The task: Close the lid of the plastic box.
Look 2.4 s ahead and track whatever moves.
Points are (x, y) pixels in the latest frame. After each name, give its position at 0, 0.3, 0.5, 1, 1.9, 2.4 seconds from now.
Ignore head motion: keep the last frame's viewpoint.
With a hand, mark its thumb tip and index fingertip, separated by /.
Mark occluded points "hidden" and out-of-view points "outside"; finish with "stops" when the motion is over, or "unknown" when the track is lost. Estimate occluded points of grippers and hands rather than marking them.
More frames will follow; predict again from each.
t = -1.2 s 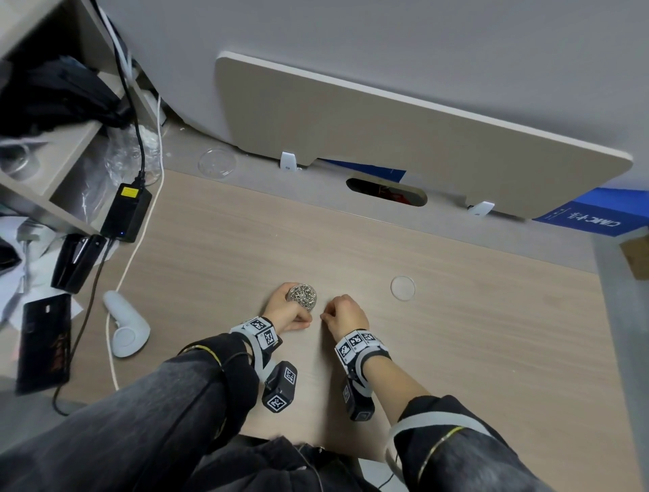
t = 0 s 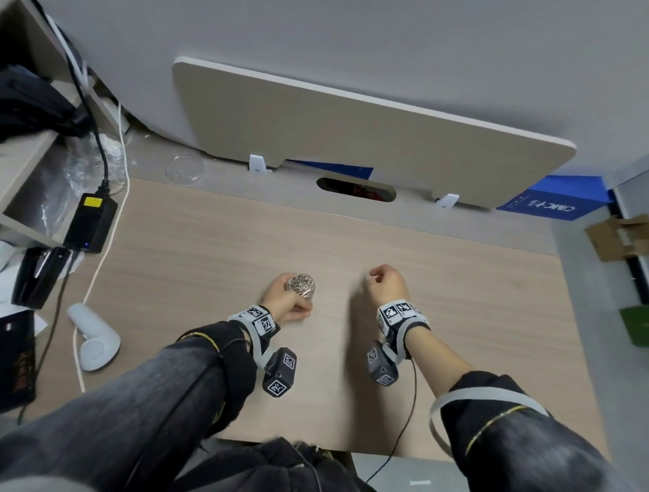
round clear plastic box of paper clips: (299, 286) (303, 285) (310, 286) (321, 291) (324, 292) (325, 296)
round clear plastic lid: (370, 283) (369, 284) (366, 288) (337, 277) (330, 287) (329, 294)
left hand: (308, 311)/(305, 279) (311, 309)/(308, 279) (317, 309)/(315, 280) (328, 318)/(328, 286) (327, 322)/(335, 296) (336, 308)/(328, 286)
right hand: (371, 277)/(369, 276) (366, 300)/(368, 272) (363, 294)/(367, 280) (338, 274)/(351, 275) (326, 302)/(322, 279) (326, 279)/(340, 298)

